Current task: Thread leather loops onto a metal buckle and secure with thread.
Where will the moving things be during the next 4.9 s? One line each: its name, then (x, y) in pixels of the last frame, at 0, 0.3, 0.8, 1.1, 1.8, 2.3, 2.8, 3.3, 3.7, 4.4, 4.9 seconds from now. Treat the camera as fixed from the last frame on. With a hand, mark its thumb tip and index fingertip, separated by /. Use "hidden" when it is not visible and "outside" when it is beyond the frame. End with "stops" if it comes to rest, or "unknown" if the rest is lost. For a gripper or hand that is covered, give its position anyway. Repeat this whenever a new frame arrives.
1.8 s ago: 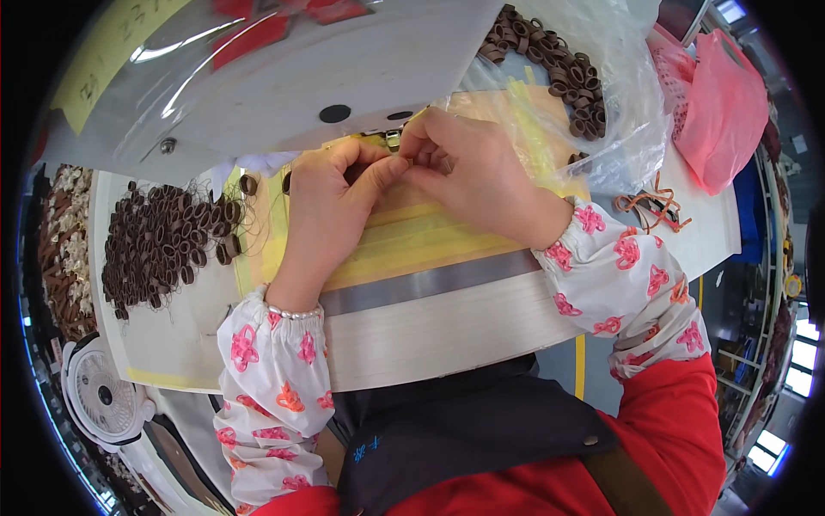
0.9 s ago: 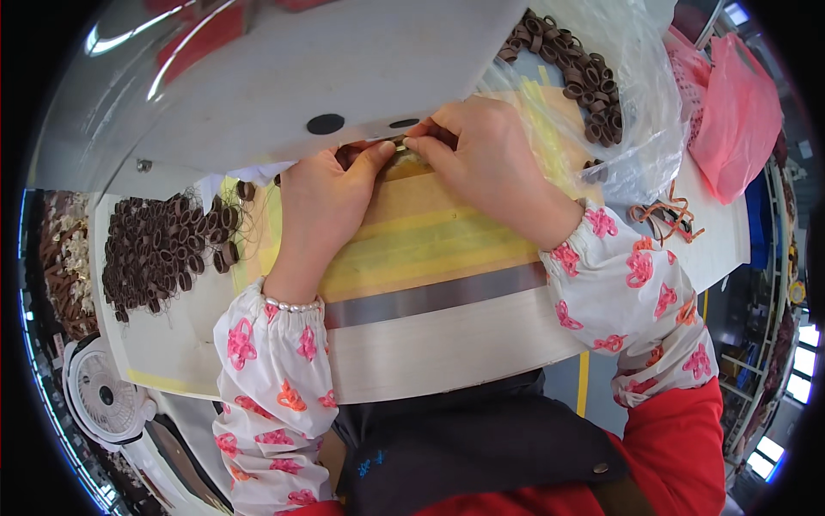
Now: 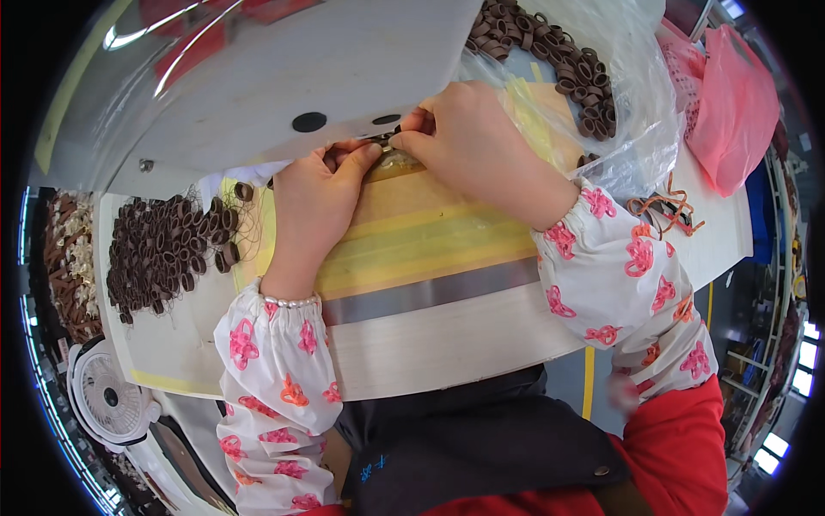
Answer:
brown leather loop: (384, 138) (398, 140) (404, 171) (262, 237) stops
brown leather loop: hidden hidden hidden hidden (394, 139) (395, 137) (395, 136) (387, 136) (393, 135) (330, 162) (282, 188)
left hand: (373, 148)/(363, 153) (390, 148)/(370, 155) (388, 198)/(399, 186) (390, 180)/(393, 171) (385, 151)/(373, 153) (388, 145)/(374, 149) (383, 146)/(370, 153) (374, 146)/(364, 152) (380, 145)/(367, 156) (362, 173)/(349, 136) (395, 167)/(381, 166)
right hand: (406, 139)/(423, 135) (420, 137)/(437, 134) (418, 176)/(424, 168) (421, 222)/(418, 207) (417, 141)/(423, 133) (423, 135)/(429, 130) (422, 134)/(434, 129) (408, 135)/(423, 132) (412, 137)/(424, 132) (582, 59)/(578, 46) (422, 168)/(412, 132)

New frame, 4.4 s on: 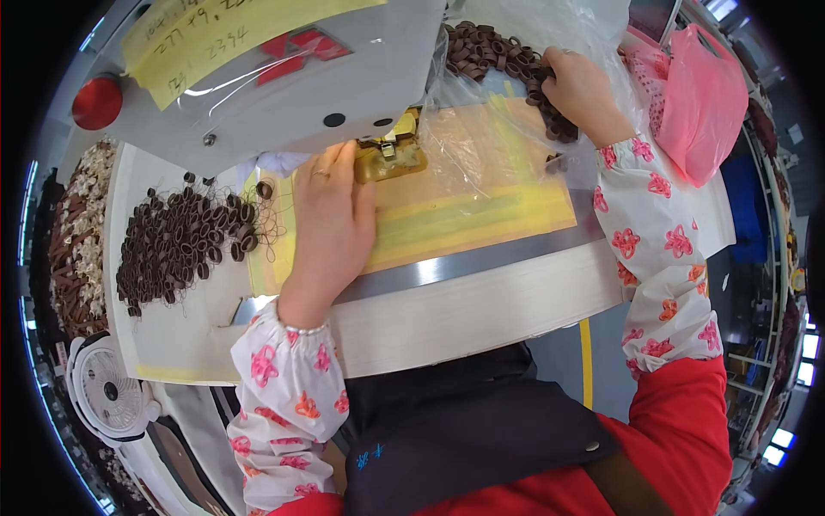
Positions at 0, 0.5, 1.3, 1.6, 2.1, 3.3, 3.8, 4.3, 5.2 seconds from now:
brown leather loop: (339, 166) (300, 184) (300, 184) (300, 184) (300, 184) hidden hidden hidden hidden
brown leather loop: hidden (411, 166) (410, 177) (397, 160) (391, 150) (377, 153) (381, 157) (276, 230) (276, 230)
left hand: (364, 177)/(353, 147) (391, 173)/(380, 174) (400, 175)/(384, 177) (389, 163)/(378, 161) (385, 157)/(374, 160) (374, 158)/(361, 163) (381, 193)/(384, 185) (384, 183)/(387, 178) (381, 159)/(369, 170)
right hand: (551, 75)/(547, 64) (413, 173)/(404, 144) (412, 181)/(407, 163) (413, 164)/(414, 153) (411, 145)/(411, 143) (402, 147)/(412, 141) (391, 168)/(406, 162) (408, 215)/(414, 208) (414, 147)/(416, 143)

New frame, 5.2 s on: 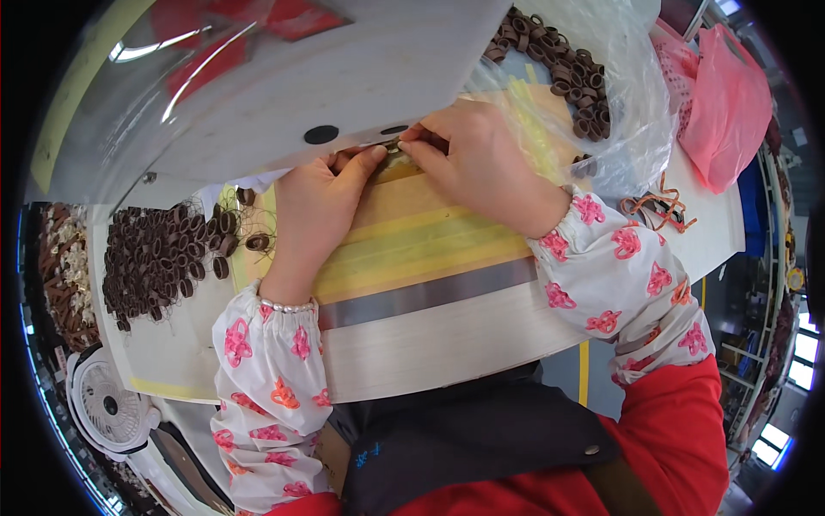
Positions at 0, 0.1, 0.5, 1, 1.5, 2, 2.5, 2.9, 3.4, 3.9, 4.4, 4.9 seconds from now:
brown leather loop: (258, 241) (258, 241) (258, 241) (258, 241) (258, 241) (245, 248) (238, 248) (238, 248) hidden hidden hidden hidden
brown leather loop: (392, 144) (393, 144) (390, 143) (384, 139) (389, 138) (295, 207) hidden hidden hidden hidden hidden hidden
brown leather loop: hidden hidden hidden hidden hidden hidden (413, 152) (407, 166) (400, 165) (395, 164) (391, 140) (390, 138)
left hand: (378, 152)/(363, 163) (380, 152)/(364, 160) (380, 152)/(363, 160) (372, 149)/(358, 159) (373, 147)/(357, 148) (271, 216)/(267, 228) (372, 157)/(350, 139) (373, 165)/(358, 160) (396, 195)/(379, 188) (384, 170)/(369, 165) (383, 149)/(367, 150) (382, 145)/(363, 148)
right hand: (418, 141)/(420, 136) (417, 140)/(421, 136) (411, 140)/(420, 134) (410, 135)/(423, 135) (406, 137)/(420, 131) (499, 57)/(496, 46) (427, 155)/(410, 140) (414, 172)/(407, 156) (399, 202)/(392, 186) (405, 167)/(408, 151) (409, 141)/(413, 134) (408, 136)/(416, 130)

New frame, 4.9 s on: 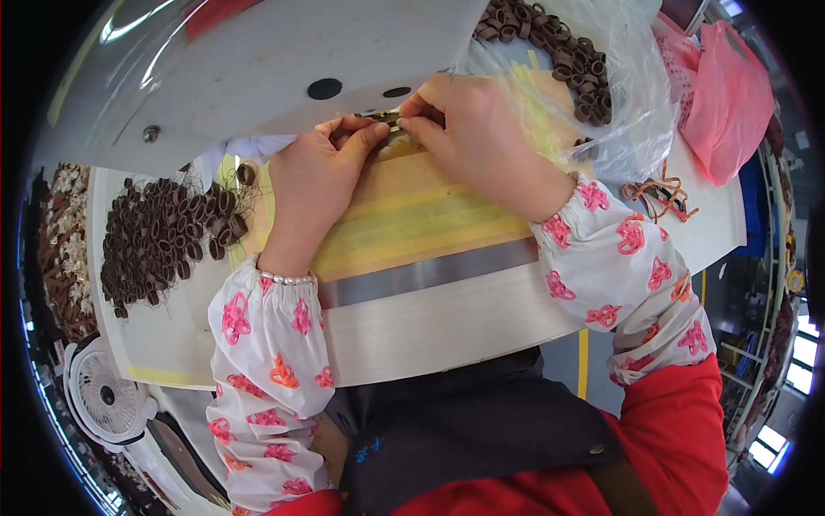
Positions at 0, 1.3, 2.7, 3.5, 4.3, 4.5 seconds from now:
brown leather loop: (391, 120) (368, 118) (244, 217) stops
brown leather loop: hidden hidden (410, 158) (390, 123) (384, 122) (390, 118)
left hand: (383, 125)/(363, 130) (355, 128)/(335, 140) (387, 166)/(385, 144) (376, 134)/(365, 138) (372, 129)/(355, 145) (376, 130)/(361, 139)
right hand: (409, 116)/(417, 111) (389, 120)/(411, 112) (403, 145)/(414, 134) (415, 121)/(417, 119) (411, 121)/(419, 117) (410, 118)/(426, 116)

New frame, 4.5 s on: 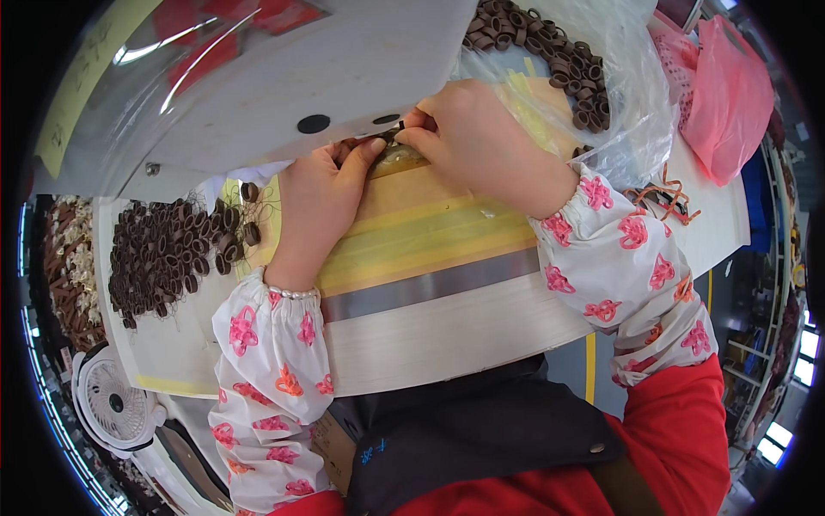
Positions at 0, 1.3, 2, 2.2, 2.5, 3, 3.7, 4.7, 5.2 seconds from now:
brown leather loop: (389, 134) hidden (252, 234) stops
brown leather loop: hidden hidden (409, 156) (399, 162) (398, 167) (396, 174) (401, 162) (390, 132) (383, 131)
left hand: (377, 144)/(363, 153) (326, 182)/(312, 153) (363, 158)/(349, 161) (377, 161)/(367, 163) (396, 182)/(379, 175) (385, 169)/(369, 184) (387, 174)/(377, 170) (383, 142)/(362, 144) (375, 139)/(360, 150)
right hand: (410, 133)/(425, 130) (490, 44)/(485, 35) (414, 165)/(412, 147) (406, 170)/(395, 148) (399, 186)/(388, 168) (395, 187)/(398, 161) (398, 171)/(399, 152) (410, 135)/(419, 129) (405, 131)/(421, 121)

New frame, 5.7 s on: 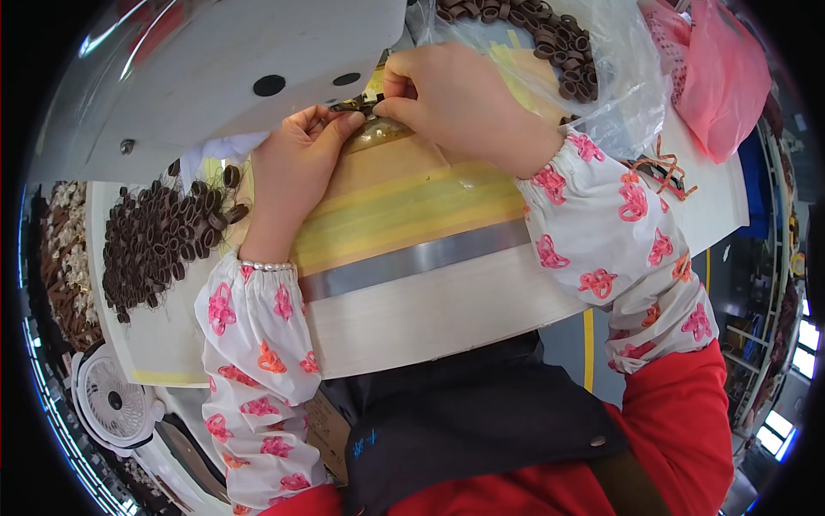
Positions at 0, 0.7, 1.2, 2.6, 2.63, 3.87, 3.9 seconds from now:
brown leather loop: (366, 106) (373, 162) (259, 188) (259, 188) (259, 188) (243, 209) (228, 217)
brown leather loop: hidden (430, 144) hidden (370, 112) (369, 112) (287, 170) (270, 178)
left hand: (361, 115)/(343, 130) (369, 171)/(371, 154) (362, 145)/(362, 133) (365, 116)/(340, 144) (364, 117)/(342, 140) (280, 180)/(270, 202) (261, 187)/(254, 206)
right hand: (387, 102)/(404, 93) (391, 170)/(397, 160) (375, 130)/(385, 130) (394, 108)/(406, 104) (394, 107)/(406, 103) (482, 24)/(482, 17) (488, 20)/(486, 13)

